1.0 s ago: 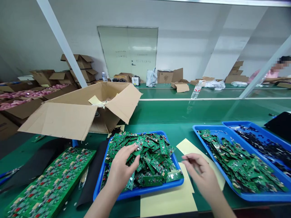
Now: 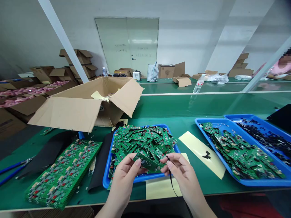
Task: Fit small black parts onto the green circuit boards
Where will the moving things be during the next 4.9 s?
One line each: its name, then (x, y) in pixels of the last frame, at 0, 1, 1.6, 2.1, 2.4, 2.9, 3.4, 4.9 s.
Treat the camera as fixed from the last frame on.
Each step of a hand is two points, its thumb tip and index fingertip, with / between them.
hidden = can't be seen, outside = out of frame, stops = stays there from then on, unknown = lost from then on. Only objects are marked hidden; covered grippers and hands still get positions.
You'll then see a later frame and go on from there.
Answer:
small green circuit board: (148, 163) (151, 174) (153, 179) (152, 177) (154, 176) (154, 175) (154, 177) (155, 175)
thin black adhesive strip: (171, 180) (163, 163) (161, 168) (162, 169) (160, 170) (159, 170) (166, 173) (167, 175)
left hand: (140, 158)/(142, 158) (157, 166)/(158, 165) (161, 170)/(162, 177) (155, 167)/(159, 160) (158, 167)/(162, 161) (157, 166)/(163, 164) (157, 165)/(163, 162) (156, 163)/(162, 161)
right hand: (168, 162)/(165, 159) (167, 168)/(161, 161) (162, 172)/(160, 153) (167, 170)/(161, 172) (164, 171)/(159, 175) (163, 171)/(158, 175) (163, 169)/(159, 170) (163, 169)/(159, 169)

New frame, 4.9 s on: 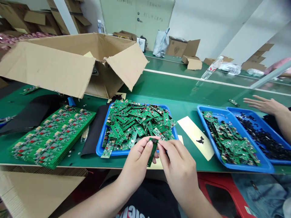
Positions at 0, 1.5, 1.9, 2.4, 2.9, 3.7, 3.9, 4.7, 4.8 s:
small green circuit board: (152, 151) (157, 152) (153, 150) (155, 157) (150, 153) (153, 155) (155, 157) (156, 156) (156, 155)
thin black adhesive strip: (166, 154) (172, 173) (174, 173) (157, 157) (168, 157) (159, 150) (161, 153) (169, 166) (173, 177)
left hand: (155, 141)/(161, 139) (152, 153)/(164, 145) (154, 153)/(154, 143) (154, 163)/(159, 154) (146, 148)/(155, 141) (160, 148)/(157, 159) (163, 150)/(158, 165) (153, 153)/(164, 153) (152, 153)/(163, 153)
right hand: (162, 147)/(157, 147) (163, 164)/(156, 147) (165, 157)/(161, 158) (156, 157)/(158, 160) (160, 151)/(158, 148) (168, 149)/(163, 153) (166, 152)/(158, 153) (185, 146)/(166, 136) (172, 159)/(158, 142)

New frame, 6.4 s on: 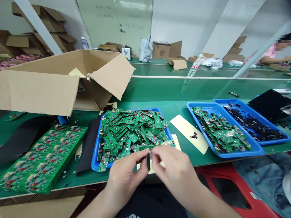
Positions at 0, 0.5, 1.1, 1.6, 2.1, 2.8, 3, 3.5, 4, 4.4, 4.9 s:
small green circuit board: (148, 161) (146, 166) (149, 164) (150, 165) (151, 161) (153, 154) (153, 153) (188, 131) (212, 120) hidden hidden
small green circuit board: hidden hidden hidden hidden hidden hidden hidden hidden (126, 118) (131, 137) (133, 171)
thin black adhesive strip: (161, 166) (170, 170) (169, 174) (170, 175) (170, 170) (170, 162) (168, 160) hidden hidden hidden (143, 154)
left hand: (140, 159)/(146, 153) (143, 160)/(142, 153) (140, 152)/(145, 152) (140, 152)/(145, 153) (142, 152)/(146, 151) (143, 146)/(147, 144) (144, 143)/(147, 142) (132, 128)/(133, 125) (123, 121)/(127, 121) (124, 138)/(133, 136) (135, 164)/(126, 144)
right hand: (162, 148)/(158, 156) (154, 180)/(163, 173) (156, 173)/(160, 172) (158, 174)/(161, 172) (159, 170)/(162, 167) (161, 159)/(162, 157) (159, 157)/(162, 155) (191, 135)/(196, 133) (213, 119)/(220, 120) (169, 139)/(169, 141) (145, 158)/(141, 154)

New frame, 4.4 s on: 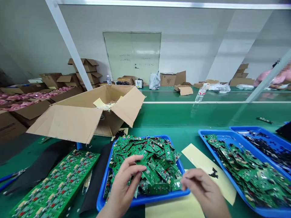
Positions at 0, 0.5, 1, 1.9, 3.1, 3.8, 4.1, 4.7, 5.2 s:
small green circuit board: (145, 171) (146, 217) outside outside (156, 216) (155, 217) (155, 217) outside outside
thin black adhesive strip: hidden (157, 195) (160, 210) outside outside outside outside outside outside
left hand: (138, 172)/(147, 171) (149, 209)/(139, 180) outside/(151, 195) outside/(158, 201) (156, 216)/(162, 204) (157, 216)/(164, 206) (155, 211)/(163, 206) (157, 214)/outside outside
right hand: (186, 179)/(185, 181) (160, 202)/(155, 195) outside/(158, 197) outside/(162, 202) outside outside outside/(159, 214) outside (168, 215)/(159, 202)

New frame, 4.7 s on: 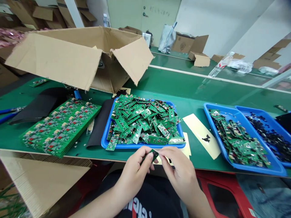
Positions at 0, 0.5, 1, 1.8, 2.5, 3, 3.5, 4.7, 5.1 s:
small green circuit board: (152, 156) (151, 160) (155, 152) (160, 161) (161, 161) (159, 160) (154, 158) (160, 156) (158, 156)
thin black adhesive strip: (169, 162) (165, 160) (161, 158) (163, 165) (164, 165) (162, 161) (157, 153) (164, 160) (163, 161)
left hand: (154, 154)/(157, 161) (158, 159)/(161, 168) (150, 156)/(159, 140) (156, 162)/(168, 157) (155, 160)/(164, 155) (160, 173)/(166, 153) (152, 150)/(162, 146) (155, 157)/(166, 152) (153, 156)/(165, 156)
right hand: (164, 157)/(157, 157) (165, 155)/(160, 145) (170, 154)/(155, 168) (160, 170)/(171, 189) (164, 170)/(173, 186) (161, 163)/(170, 174) (165, 159)/(161, 168) (169, 160)/(164, 171) (166, 166)/(163, 174)

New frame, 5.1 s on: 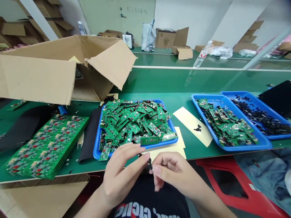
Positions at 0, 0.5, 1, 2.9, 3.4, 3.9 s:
small green circuit board: (145, 160) (144, 160) (146, 164) (159, 155) (237, 120) hidden
left hand: (141, 160)/(151, 159) (138, 161)/(146, 159) (146, 168)/(148, 156) unknown
right hand: (151, 168)/(153, 176) (150, 163)/(150, 175) (148, 167)/(153, 174) (163, 143)/(159, 145) (248, 108)/(246, 112) (221, 123)/(218, 117)

